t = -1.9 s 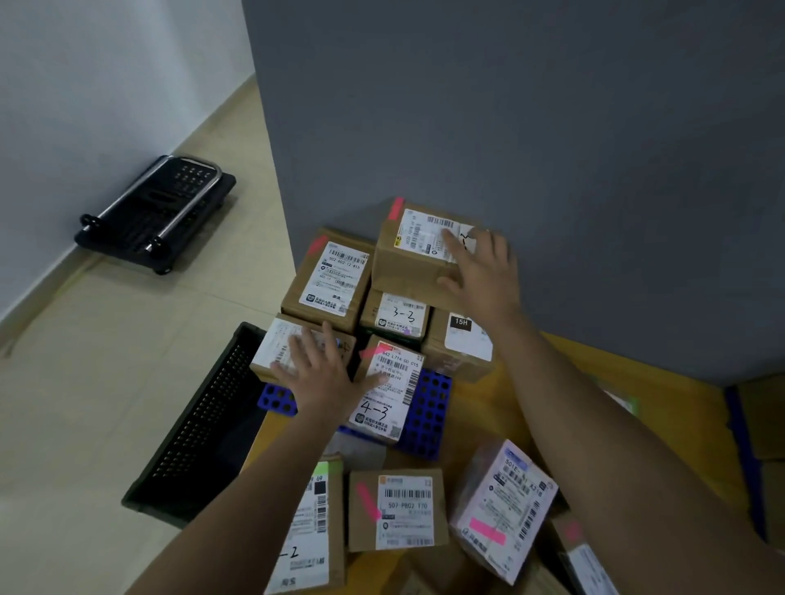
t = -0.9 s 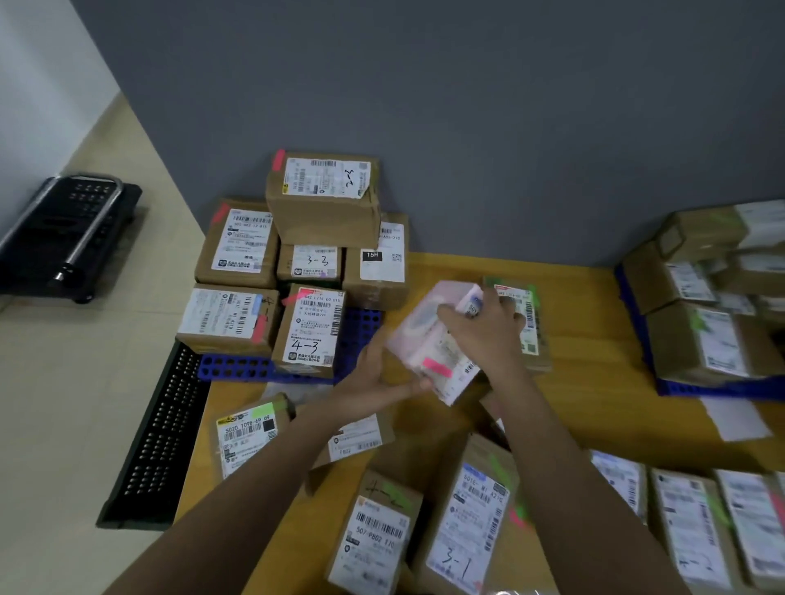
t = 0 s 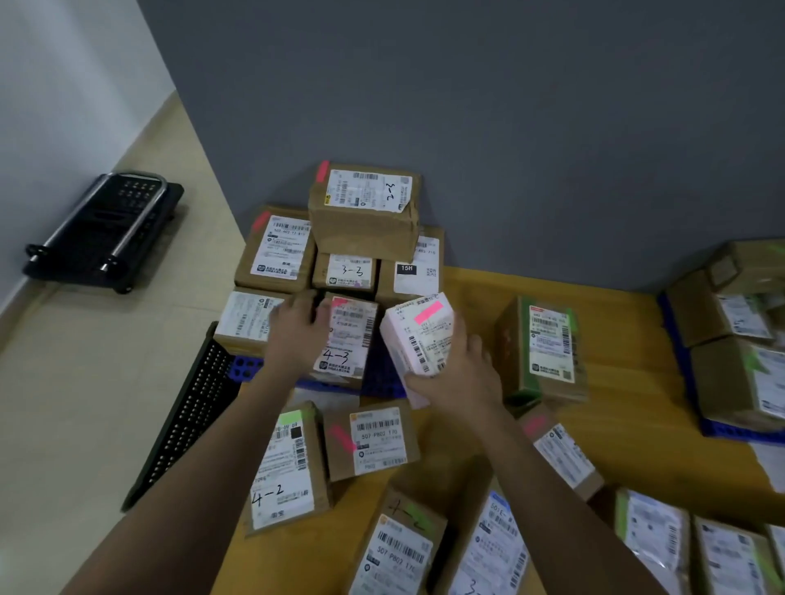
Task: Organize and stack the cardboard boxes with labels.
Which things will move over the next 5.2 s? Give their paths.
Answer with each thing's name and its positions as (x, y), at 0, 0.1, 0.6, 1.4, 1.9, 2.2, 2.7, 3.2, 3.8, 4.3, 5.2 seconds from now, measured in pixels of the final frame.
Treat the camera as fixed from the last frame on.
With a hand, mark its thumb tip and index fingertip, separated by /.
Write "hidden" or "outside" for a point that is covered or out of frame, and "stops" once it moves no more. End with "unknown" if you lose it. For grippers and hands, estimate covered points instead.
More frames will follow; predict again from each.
pale pink box with pink tape: (418, 342) (409, 336) (414, 347) (405, 346) stops
small cardboard box with diagonal pink tape: (372, 440) (372, 440) (372, 440) (354, 439) (376, 424) (495, 382) (650, 344) (430, 279) (252, 234) (277, 224) (280, 229)
cardboard box with green tape and yellow label corner, marked 4-2: (285, 470) (285, 470) (285, 470) (285, 470) (285, 470) (285, 470) (285, 470) (285, 470) (285, 470) (285, 470) (291, 499)
left hand: (327, 298)/(314, 295) (290, 316)/(253, 300) (303, 335)/(254, 308) (373, 471)/(339, 401) (389, 465)/(373, 384) (505, 429)/(500, 335) (630, 365)/(596, 321) (360, 291)/(353, 286) (217, 194)/(237, 215) (240, 210)/(226, 207) (336, 498)/(232, 451)
right hand: (404, 377)/(456, 310) (389, 367)/(444, 308) (386, 360)/(454, 326) (396, 375)/(432, 336) (428, 350)/(434, 337) (523, 390)/(526, 352) (706, 353)/(685, 333) (462, 274)/(467, 267) (328, 241)/(338, 242) (343, 284)/(335, 285) (435, 528)/(370, 486)

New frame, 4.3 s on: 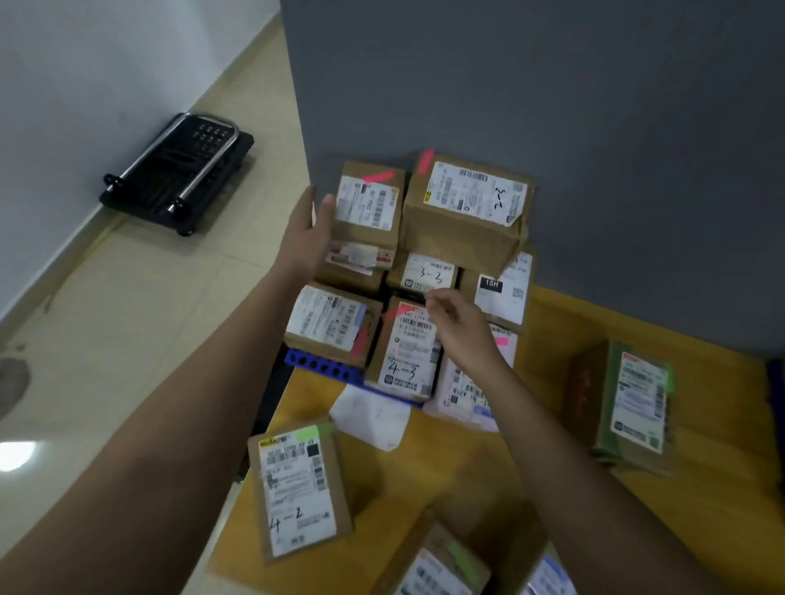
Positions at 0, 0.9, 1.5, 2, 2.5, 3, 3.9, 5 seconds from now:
cardboard box with green tape and yellow label corner, marked 4-2: (299, 488) (342, 530) (334, 503) (646, 516) outside outside outside outside
small cardboard box with green tape over handwriting: (435, 562) (426, 572) (443, 470) (727, 542) outside outside outside outside
left hand: (334, 195)/(316, 186) (386, 534)/(291, 466) (385, 516)/(289, 436) (693, 570)/(623, 407) outside outside outside outside
right hand: (428, 298)/(420, 296) (478, 580)/(416, 518) (401, 519)/(490, 474) outside outside outside outside outside

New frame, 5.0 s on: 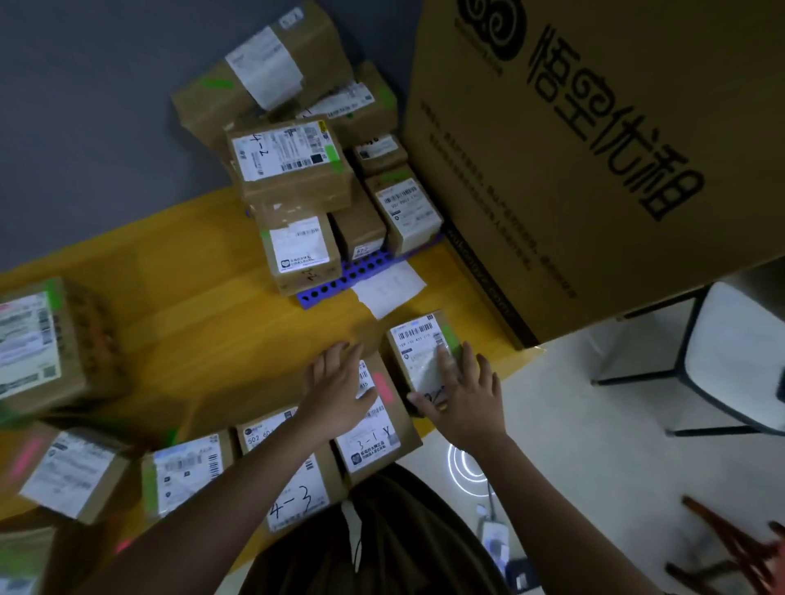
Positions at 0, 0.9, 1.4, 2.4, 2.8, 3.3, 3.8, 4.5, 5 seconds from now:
cardboard box with green tape and yellow label corner, marked 4-2: (290, 162) (302, 159) (303, 162) stops
cardboard box with green tape, marked 2-6: (426, 356) (405, 140) (371, 141) (389, 155) stops
cardboard box with pink tape, marked 1-1: (370, 420) (370, 420) (370, 420) (370, 420) (360, 407) (282, 365) outside outside outside
left hand: (377, 379)/(358, 336) (311, 203)/(264, 114) (314, 198)/(266, 119) (319, 300)/(299, 253) (268, 433)/(254, 381) (233, 446)/(217, 385) outside outside outside
right hand: (411, 387)/(444, 349) (390, 181)/(427, 114) (356, 164)/(387, 123) (380, 342)/(380, 315) (338, 460)/(395, 390) (261, 444)/(320, 338) outside outside outside

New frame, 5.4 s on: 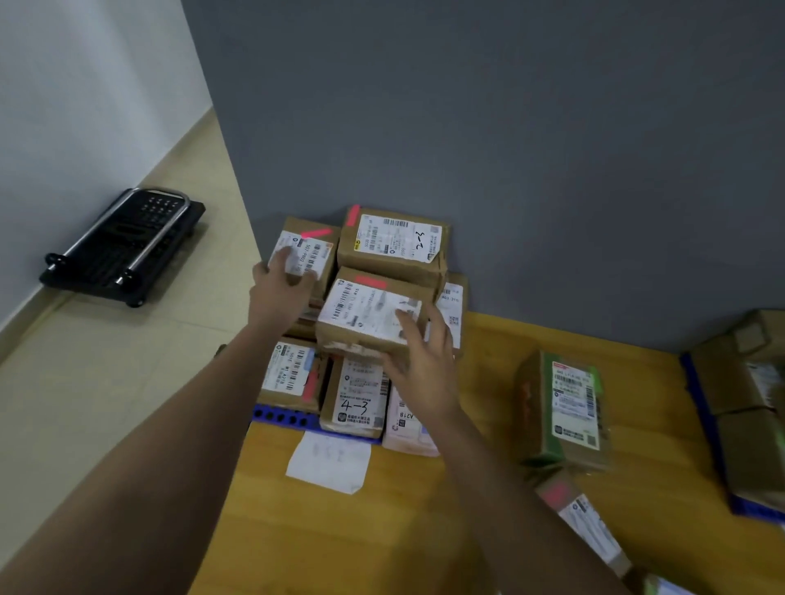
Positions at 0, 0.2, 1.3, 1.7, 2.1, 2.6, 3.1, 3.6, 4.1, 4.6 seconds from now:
small narrow cardboard box with pink tape at one end: (581, 521) (581, 521) (583, 514) (541, 459) (370, 378) (381, 375) (391, 386) hidden hidden hidden
left hand: (313, 272)/(291, 248) (319, 273)/(294, 251) (516, 498)/(520, 463) (415, 411)/(413, 385) (305, 372)/(309, 359) (357, 386)/(340, 346) (583, 571)/(587, 526) outside/(705, 588) outside outside
right hand: (380, 353)/(399, 311) (397, 338)/(418, 305) (571, 541)/(609, 498) (544, 512)/(563, 416) (377, 410)/(388, 338) (419, 427)/(462, 373) outside outside outside outside

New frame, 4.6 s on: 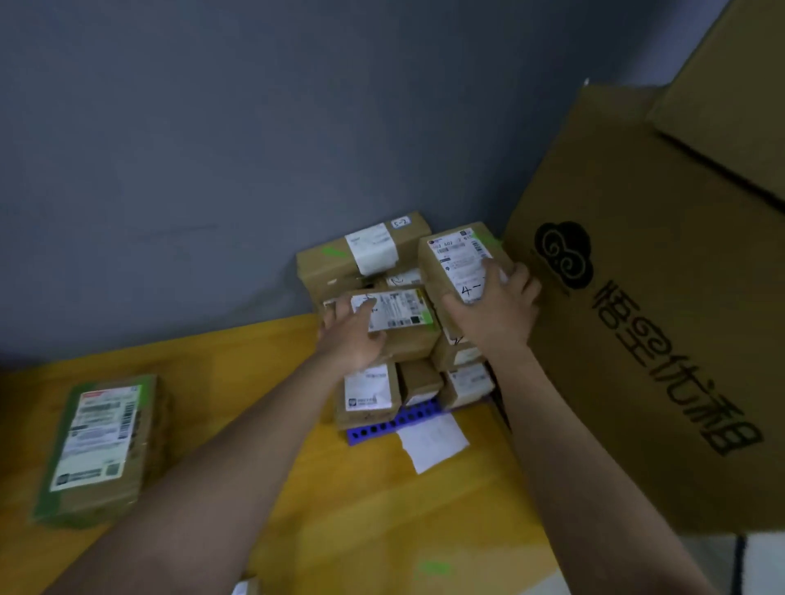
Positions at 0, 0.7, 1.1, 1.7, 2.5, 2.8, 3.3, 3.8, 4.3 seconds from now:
cardboard box with green tape, marked 4-3: (464, 270) (463, 274) (461, 274) (460, 269) (405, 242) (375, 243) (326, 270) (345, 284) (345, 284)
long cardboard box marked 5-2: (365, 254) (368, 248) (370, 253) (356, 232) (286, 212) (245, 226) (224, 273) (269, 261) (370, 233)
left hand: (385, 327)/(370, 292) (351, 264)/(333, 238) (363, 274)/(340, 235) (354, 257)/(325, 221) (287, 248)/(242, 202) (252, 268)/(195, 222) (235, 299)/(177, 264) (275, 288)/(229, 253) (361, 251)/(349, 212)
right hand: (448, 292)/(489, 259) (433, 293)/(450, 264) (444, 302)/(465, 267) (437, 290)/(474, 254) (407, 267)/(408, 214) (386, 269)/(373, 222) (346, 283)/(321, 247) (385, 242)/(377, 225) (416, 247)/(411, 226)

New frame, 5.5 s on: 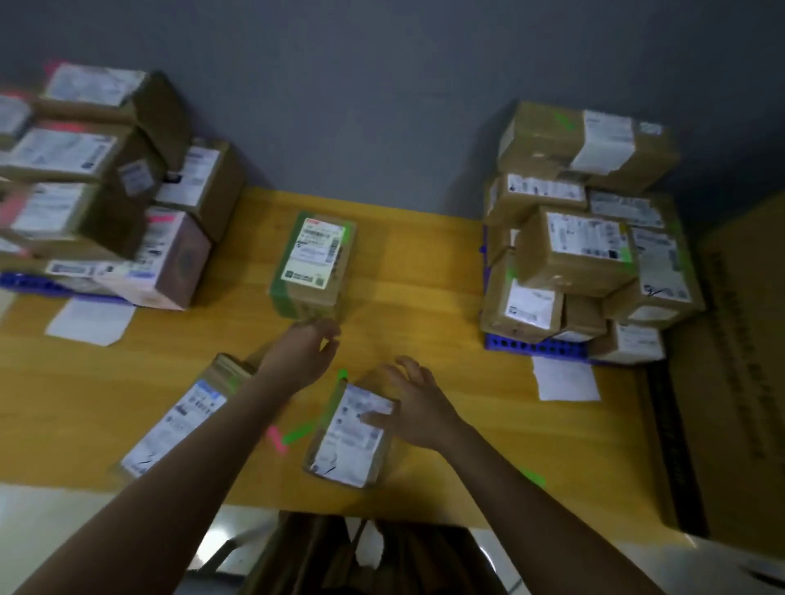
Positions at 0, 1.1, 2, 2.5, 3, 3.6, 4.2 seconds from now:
long cardboard box marked 5-2: (591, 145) (591, 145) (604, 136) (591, 124) (579, 141) stops
cardboard box with green tape, marked 3: (352, 433) (570, 304) (705, 194) (694, 197) (683, 179) (684, 195) (684, 195)
left hand: (334, 340)/(337, 333) (427, 303)/(436, 298) (599, 166)/(594, 106) (588, 147)/(578, 94) (582, 162)/(583, 104) (459, 212)/(447, 173) (342, 285)/(285, 228)
right hand: (362, 413)/(379, 364) (528, 337)/(615, 301) (677, 202)/(750, 178) (669, 201)/(736, 181) (658, 187)/(688, 167) (516, 221)/(512, 202) (368, 307)/(367, 287)

